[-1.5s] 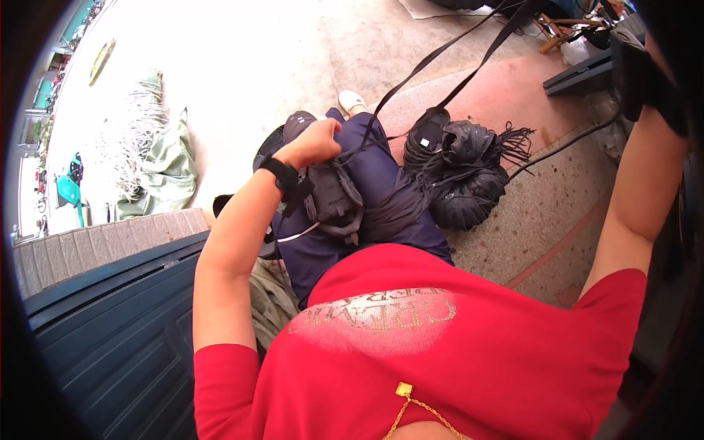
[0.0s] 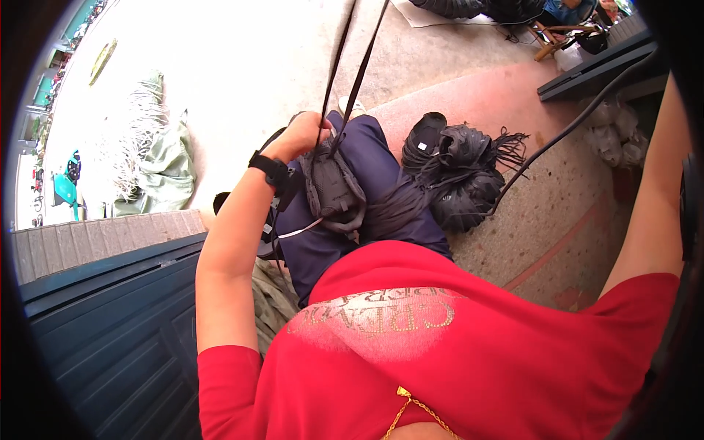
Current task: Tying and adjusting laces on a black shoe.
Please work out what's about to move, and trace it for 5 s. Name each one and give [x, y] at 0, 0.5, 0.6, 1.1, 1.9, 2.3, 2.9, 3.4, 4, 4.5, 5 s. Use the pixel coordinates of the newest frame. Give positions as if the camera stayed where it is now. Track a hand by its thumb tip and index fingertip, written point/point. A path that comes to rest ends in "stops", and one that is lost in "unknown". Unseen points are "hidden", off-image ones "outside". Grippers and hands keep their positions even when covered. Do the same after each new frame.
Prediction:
black shoe: [332, 185] [333, 184] [331, 179] [327, 193] [313, 158] [319, 163] [324, 162] [323, 163] [328, 165] stops
black shoelace: hidden hidden hidden hidden [338, 192] [325, 178] [322, 184] [317, 182] [413, 97] [339, 91] [346, 150]
left hand: [322, 134]/[328, 132] [324, 132]/[330, 129] [309, 132]/[315, 127] [320, 125]/[337, 132] [383, 228]/[376, 222] [296, 165]/[296, 158] [308, 158]/[306, 154] [309, 159]/[309, 158] [290, 155]/[291, 155] [321, 130]/[328, 128] [51, 274]/[51, 284]

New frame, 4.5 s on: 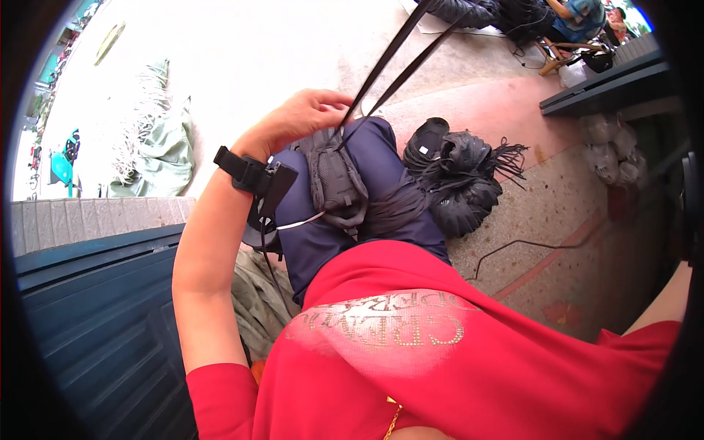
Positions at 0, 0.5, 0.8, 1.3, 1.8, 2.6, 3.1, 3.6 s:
black shoe: [334, 179] [334, 179] [334, 179] [334, 179] [339, 158] [341, 156] [339, 157] [344, 165]
black shoelace: [385, 71] [352, 144] [354, 146] [341, 148] [335, 144] [341, 146] [340, 148] [351, 146]

